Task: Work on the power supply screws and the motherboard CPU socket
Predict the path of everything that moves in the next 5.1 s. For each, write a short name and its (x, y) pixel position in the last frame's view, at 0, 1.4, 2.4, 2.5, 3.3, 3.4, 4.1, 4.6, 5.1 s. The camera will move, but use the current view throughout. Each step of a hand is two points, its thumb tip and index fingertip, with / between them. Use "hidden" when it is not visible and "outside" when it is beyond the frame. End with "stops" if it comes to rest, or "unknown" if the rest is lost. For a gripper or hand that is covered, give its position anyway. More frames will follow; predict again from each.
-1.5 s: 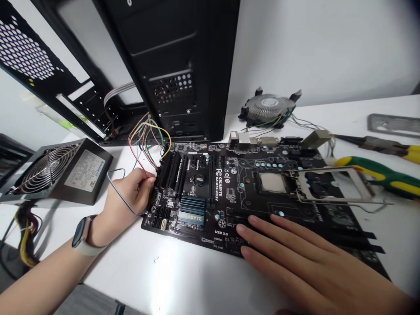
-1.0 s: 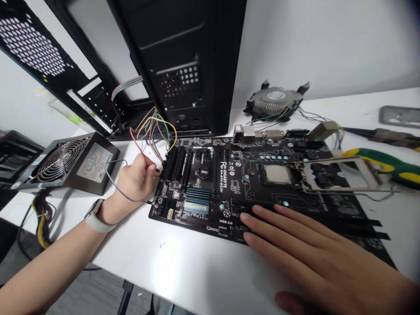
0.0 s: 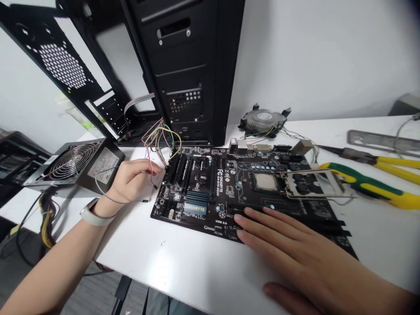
left hand: (148, 174)/(159, 176) (165, 165)/(164, 170) (174, 154)/(171, 148) stops
right hand: (268, 269)/(233, 236) (295, 209)/(270, 172) (166, 151)/(170, 145) (166, 152)/(171, 146) (165, 150)/(170, 144) (166, 151)/(170, 145) (165, 148)/(170, 143) (166, 148)/(170, 142) (168, 143)/(170, 144)

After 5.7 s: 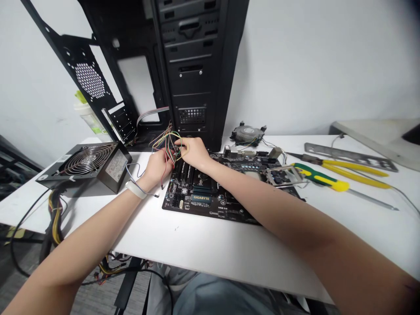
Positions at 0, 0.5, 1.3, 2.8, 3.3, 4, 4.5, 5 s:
right hand: (181, 148)/(172, 144) (176, 152)/(176, 154) (171, 153)/(175, 150) (168, 156)/(170, 152) (168, 155)/(170, 151) (170, 154)/(173, 154) (170, 153)/(172, 155) (168, 159)/(171, 155)

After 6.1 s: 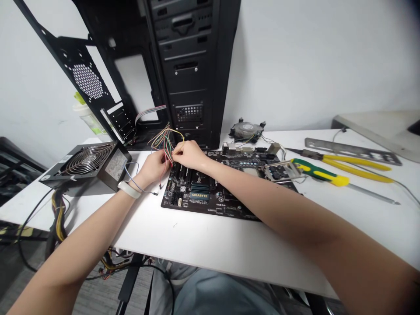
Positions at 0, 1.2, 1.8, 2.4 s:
left hand: (175, 159)/(173, 154) (173, 158)/(172, 156) (172, 171)/(170, 168) unknown
right hand: (174, 157)/(170, 161) (171, 161)/(177, 165) (169, 165)/(175, 168) (169, 163)/(178, 166)

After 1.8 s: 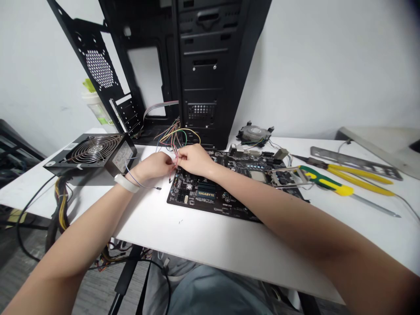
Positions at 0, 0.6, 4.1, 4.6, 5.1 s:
right hand: (175, 161)/(181, 165) (175, 159)/(184, 163) (376, 146)/(358, 152) (340, 157)/(330, 161) (316, 179)/(307, 169)

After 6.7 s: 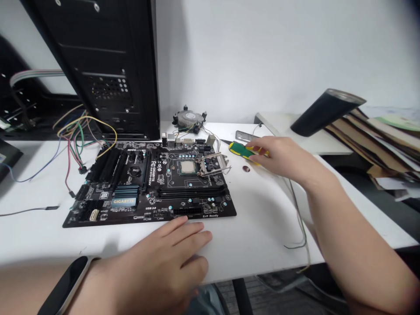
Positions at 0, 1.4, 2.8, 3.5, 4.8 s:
coin cell battery: (246, 169) (241, 169) (240, 171) (243, 159) (215, 226)
left hand: (196, 284)/(200, 270) (197, 287)/(202, 269) (198, 283)/(202, 269) (200, 281)/(203, 267) (188, 256)/(213, 238)
right hand: (251, 155)/(245, 151) (246, 169)/(241, 170) (242, 170)/(241, 176) (244, 156)/(243, 163) (223, 226)/(230, 239)

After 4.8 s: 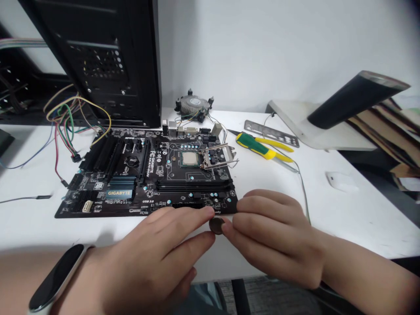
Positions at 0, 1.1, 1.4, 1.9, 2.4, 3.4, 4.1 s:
coin cell battery: (217, 226) (207, 213) (210, 212) (207, 207) (222, 187) (241, 161) hidden
left hand: (185, 255)/(214, 238) (196, 259)/(213, 234) (197, 260)/(216, 233) (196, 263)/(217, 227) (200, 279)/(218, 236) (197, 271)/(199, 247) (198, 268)/(196, 242)
right hand: (226, 226)/(233, 240) (228, 231)/(209, 225) (227, 228)/(210, 221) (222, 220)/(204, 211) (231, 187)/(223, 187) (246, 159)/(238, 163) (243, 156)/(228, 145)

